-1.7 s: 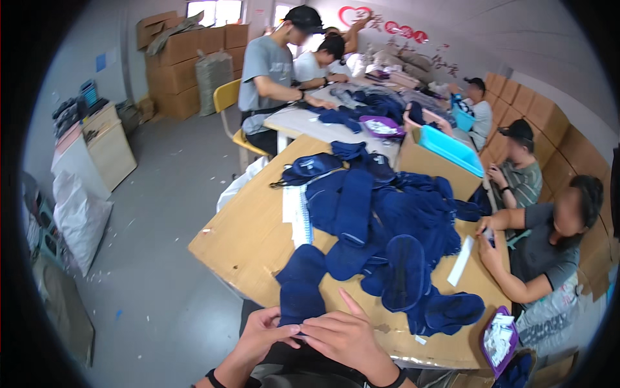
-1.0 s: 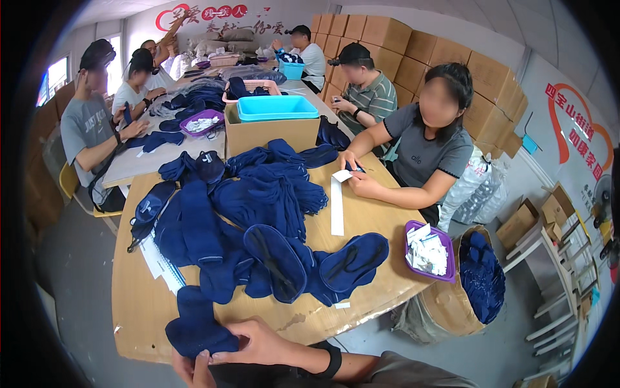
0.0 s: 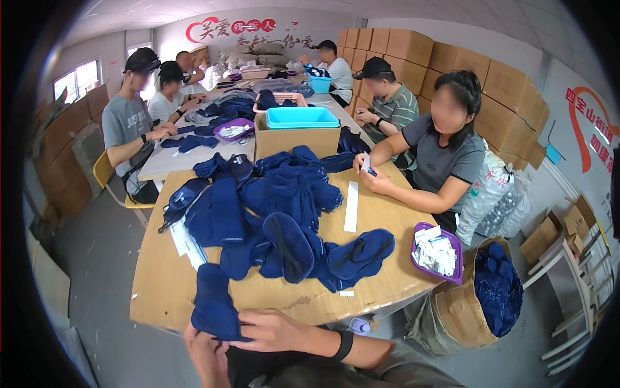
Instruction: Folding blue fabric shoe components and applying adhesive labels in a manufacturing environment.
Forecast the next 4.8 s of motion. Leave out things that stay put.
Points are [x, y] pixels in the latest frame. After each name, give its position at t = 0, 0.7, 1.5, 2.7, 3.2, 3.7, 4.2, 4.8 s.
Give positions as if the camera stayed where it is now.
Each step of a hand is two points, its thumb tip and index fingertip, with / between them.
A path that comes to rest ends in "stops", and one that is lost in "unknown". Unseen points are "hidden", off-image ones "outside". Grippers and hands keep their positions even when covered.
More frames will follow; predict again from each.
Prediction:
navy blue sock: [217, 318] [228, 337] [223, 327] [232, 343] [239, 349] [239, 335] [256, 329] [325, 289]
left hand: [212, 326]/[210, 315] [223, 349]/[222, 340] [220, 334]/[219, 331] [230, 339]/[223, 338] [234, 343]/[231, 339] [233, 334]/[233, 331] [260, 332]/[252, 318] [273, 303]/[269, 284]
right hand: [241, 341]/[240, 333] [243, 355]/[242, 345] [236, 334]/[231, 326] [237, 339]/[225, 323] [249, 344]/[233, 330] [250, 335]/[236, 319] [267, 327]/[258, 313] [330, 304]/[337, 281]

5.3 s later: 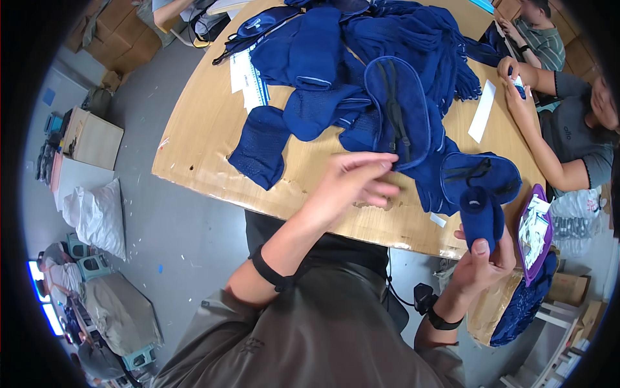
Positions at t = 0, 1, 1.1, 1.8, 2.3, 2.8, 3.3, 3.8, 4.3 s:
navy blue sock: [480, 219] [432, 197] [439, 197] [439, 198] [439, 202] [432, 208] [418, 207] [405, 187] [368, 185]
navy eye mask with black straps: [397, 112] [339, 191] [338, 194] [353, 190] [351, 167] [350, 191] [355, 185] [361, 189] [359, 176]
left hand: [384, 164]/[390, 153] [326, 249]/[342, 232] [307, 220]/[321, 197] [341, 219]/[359, 197] [362, 189]/[366, 171] [309, 220]/[322, 215] [327, 237]/[344, 228] [336, 238]/[338, 235] [342, 238]/[347, 234]
right hand: [478, 238]/[488, 209] [426, 220]/[447, 194] [435, 219]/[454, 194] [439, 212]/[452, 193] [437, 216]/[453, 197] [431, 225]/[448, 204] [417, 222]/[434, 200] [408, 206]/[417, 180] [375, 202]/[371, 180]

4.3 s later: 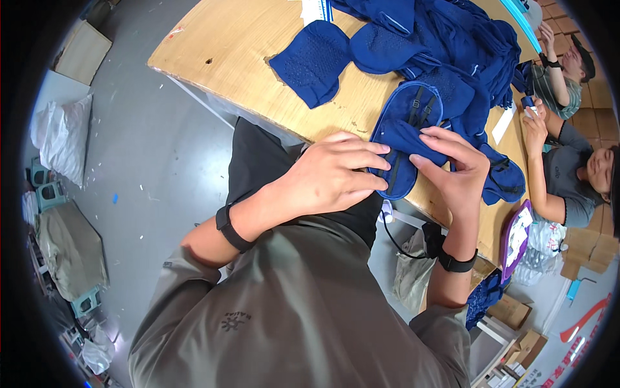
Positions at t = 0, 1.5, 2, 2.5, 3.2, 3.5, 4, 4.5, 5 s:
navy blue sock: [415, 142] [394, 167] [409, 162] hidden hidden hidden hidden hidden hidden
navy eye mask with black straps: [404, 131] [406, 134] [413, 129] [418, 118] [416, 121] [416, 123] [418, 137] [413, 132] [399, 140]
left hand: [369, 189]/[380, 185] [367, 174]/[375, 172] [380, 168]/[391, 165] [392, 139]/[399, 134] [399, 132]/[398, 122] [407, 125]/[399, 113] [414, 132]/[427, 121] [387, 142]/[415, 125] [393, 159]/[404, 118]
right hand: [414, 161]/[422, 137] [395, 185]/[401, 174] [402, 185]/[409, 169] [403, 154]/[414, 138] [417, 141]/[423, 137] [422, 140]/[425, 137] [431, 148]/[431, 149] [433, 142]/[438, 133] [403, 168]/[409, 143]

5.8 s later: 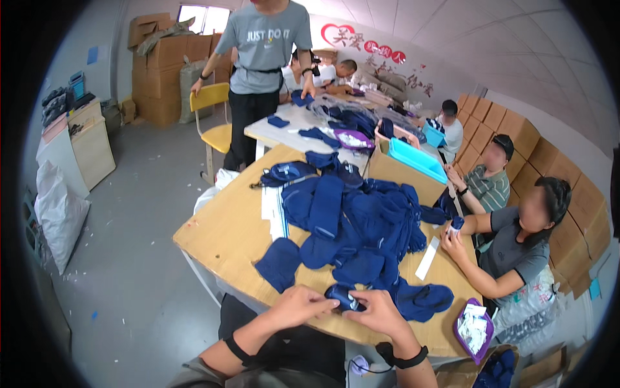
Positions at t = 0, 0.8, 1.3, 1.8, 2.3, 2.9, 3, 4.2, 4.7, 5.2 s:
navy eye mask with black straps: [345, 296] [345, 301] [319, 305] [316, 336] [316, 305] [325, 289] stops
left hand: [336, 304]/[326, 309] [342, 293]/[344, 293] [309, 320]/[309, 296] [312, 345]/[315, 312] [316, 291]/[316, 292] [324, 277]/[326, 279] [323, 277]/[325, 279] [317, 284]/[318, 279] [315, 291]/[319, 279] [325, 294]/[322, 277]
right hand: [348, 319]/[352, 299] [348, 310]/[347, 290] [324, 321]/[326, 290] [327, 341]/[324, 322] [322, 302]/[325, 284] [332, 288]/[334, 273] [332, 288]/[334, 272] [325, 297]/[330, 277] [329, 297]/[328, 280] [330, 294]/[329, 277]

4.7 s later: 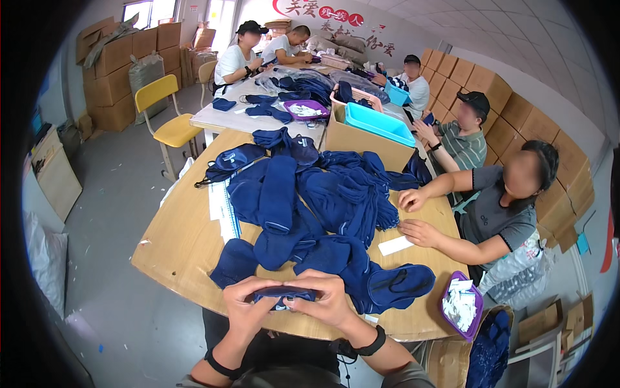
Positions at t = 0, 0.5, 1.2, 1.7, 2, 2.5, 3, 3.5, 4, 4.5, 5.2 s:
navy eye mask with black straps: [284, 296] [286, 294] [283, 299] [267, 305] [272, 310] [289, 303] [289, 298] [290, 305] [289, 305] [284, 308] [275, 306]
left hand: [275, 296]/[276, 283] [284, 300]/[277, 282] [276, 290]/[278, 291] [257, 295]/[257, 296] [254, 307]/[256, 294] [289, 311]/[286, 289] [282, 300]/[286, 288] [280, 302]/[284, 293] [283, 306]/[285, 291] [274, 302]/[276, 294] [263, 300]/[264, 291]
right hand: [290, 302]/[285, 283] [291, 298]/[286, 280] [292, 297]/[285, 282] [276, 318]/[279, 294] [278, 321]/[278, 297] [295, 309]/[293, 290] [294, 302]/[291, 283] [292, 311]/[293, 290] [293, 314]/[294, 290] [285, 316]/[286, 293] [279, 315]/[276, 294]

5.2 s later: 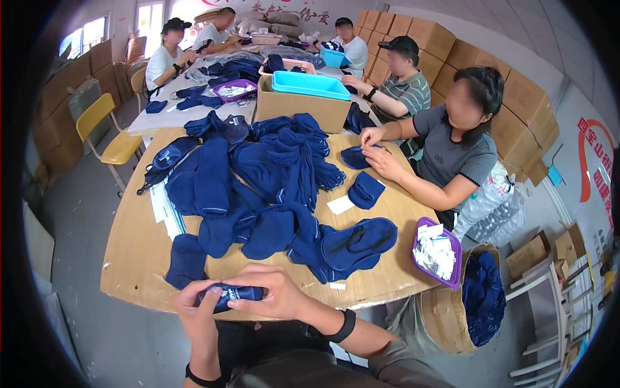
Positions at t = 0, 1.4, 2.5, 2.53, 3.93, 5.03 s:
navy eye mask with black straps: [232, 296] [234, 298] [239, 328] [240, 327] [196, 300] [151, 277]
left hand: [220, 292]/[218, 282] [230, 301]/[225, 284] [241, 331]/[231, 318] [243, 332]/[232, 318] [213, 311]/[192, 284] [141, 289]/[140, 268]
right hand: [238, 304]/[228, 282] [242, 301]/[232, 291] [246, 329]/[236, 314] [246, 328]/[236, 314] [205, 301]/[193, 286] [182, 241]/[176, 220]

